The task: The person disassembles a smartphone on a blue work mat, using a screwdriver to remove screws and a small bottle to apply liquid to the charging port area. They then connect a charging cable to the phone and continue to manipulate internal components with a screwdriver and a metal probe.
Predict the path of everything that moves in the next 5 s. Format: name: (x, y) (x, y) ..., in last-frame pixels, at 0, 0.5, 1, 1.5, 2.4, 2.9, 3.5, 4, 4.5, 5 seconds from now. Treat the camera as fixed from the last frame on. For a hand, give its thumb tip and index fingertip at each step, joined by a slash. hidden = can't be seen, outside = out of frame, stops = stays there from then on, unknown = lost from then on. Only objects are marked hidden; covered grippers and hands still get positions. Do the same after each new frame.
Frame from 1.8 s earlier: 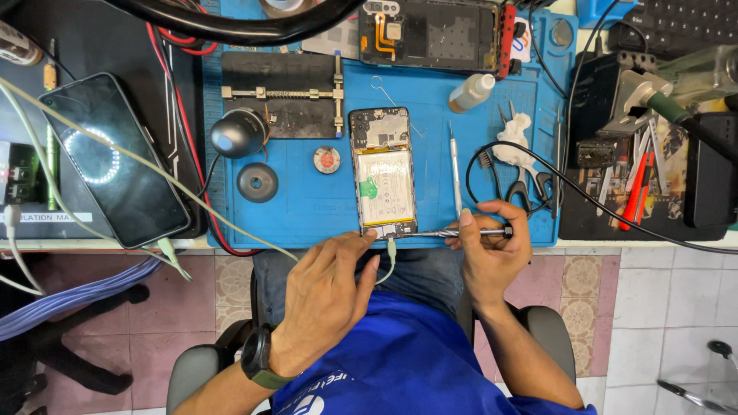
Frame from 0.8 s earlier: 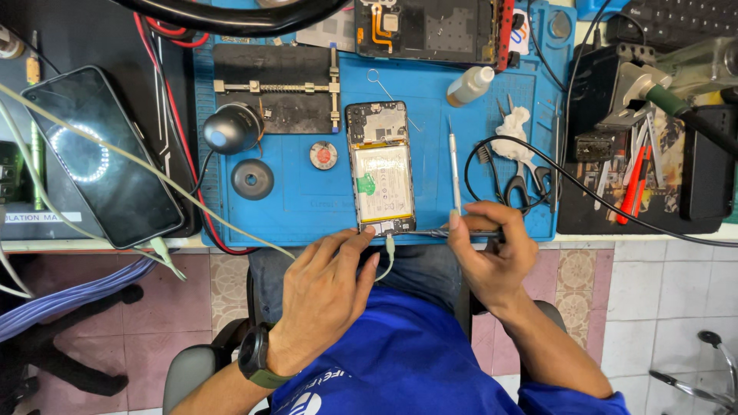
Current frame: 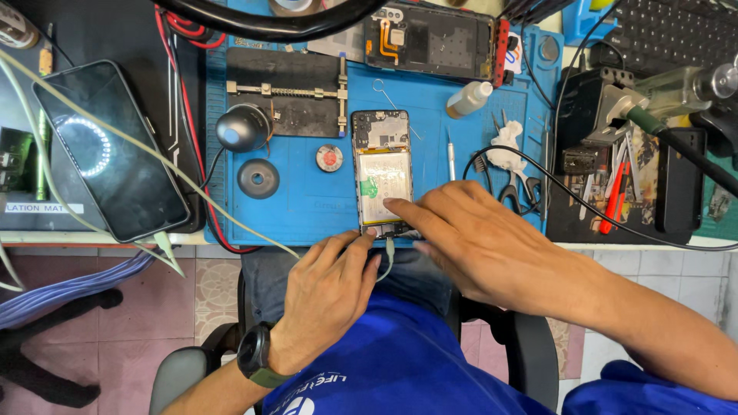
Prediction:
dark-handled precision screwdriver: hidden hidden hidden (531, 5) (516, 14) (513, 18) outside hidden hidden hidden
left hand: (377, 260)/(370, 232) (377, 261)/(370, 233) (375, 260)/(370, 233) (377, 262)/(369, 235) (378, 266)/(370, 233) (375, 267)/(369, 242) (404, 164)/(396, 156) (462, 51)/(453, 50) (455, 36)/(450, 35) (465, 34)/(467, 11)
right hand: (418, 254)/(396, 200) (416, 243)/(399, 205) (409, 243)/(401, 202) (506, 7)/outside (486, 14)/outside (494, 17)/outside outside (511, 3)/outside unknown

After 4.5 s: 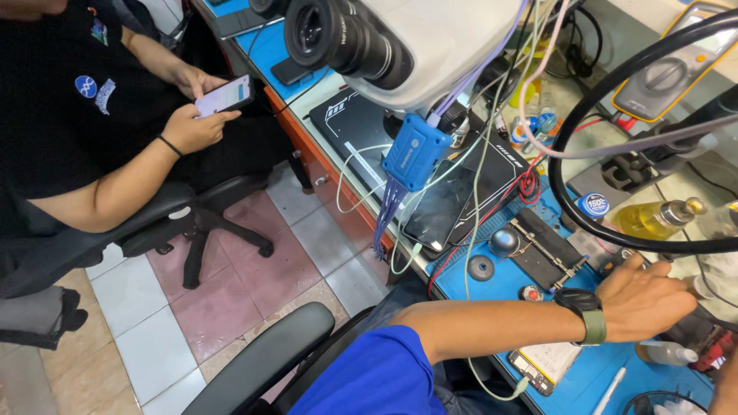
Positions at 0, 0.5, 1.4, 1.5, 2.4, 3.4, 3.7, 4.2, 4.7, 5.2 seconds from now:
dark-handled precision screwdriver: hidden hidden (669, 353) (663, 354) (637, 361) (585, 392) (581, 384) (583, 390) (583, 396) (590, 397)
left hand: (673, 314)/(668, 311) (687, 316)/(697, 305) (587, 336)/(577, 328) (583, 337)/(574, 331) (576, 357)/(566, 348) (523, 390)/(527, 368) (520, 390)/(526, 369) (518, 386)/(528, 371) (528, 384)/(532, 371) (529, 386)/(535, 375)

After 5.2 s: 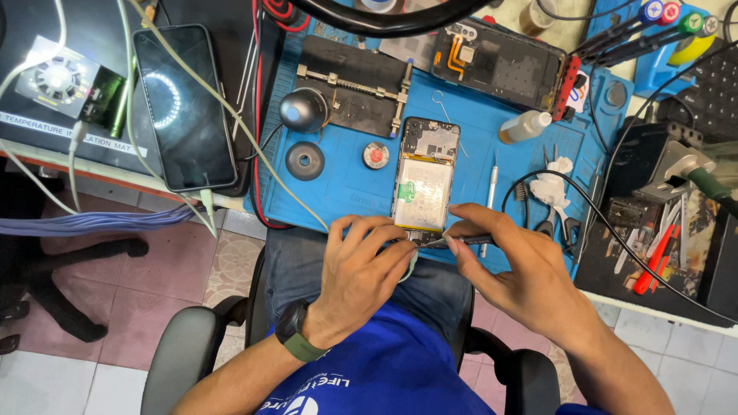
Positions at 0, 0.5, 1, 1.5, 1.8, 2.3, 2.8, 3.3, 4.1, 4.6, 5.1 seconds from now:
dark-handled precision screwdriver: (461, 240) (452, 238) (449, 237) (434, 234) (433, 232) (430, 236) (436, 241) (441, 245) (576, 71) hidden hidden
black smartphone with intact screen: (186, 107) (186, 107) (186, 107) (204, 95) (208, 69) (194, 92) stops
left hand: (410, 256)/(409, 243) (395, 256)/(398, 237) (235, 141)/(175, 102) (242, 113)/(165, 70) (239, 103)/(164, 42) (269, 230)/(250, 236) (405, 266)/(404, 235) (403, 265)/(406, 233) (410, 277)/(402, 235) (411, 276)/(405, 233) (415, 273)/(408, 231)
right hand: (456, 249)/(459, 208) (453, 245)/(457, 198) (443, 247)/(446, 203) (433, 245)/(438, 216) (433, 241)/(437, 212) (437, 245)/(437, 207) (435, 257)/(433, 214) (444, 260)/(455, 217) (554, 73)/(587, 42) (574, 81)/(612, 55) (516, 227)/(533, 217)

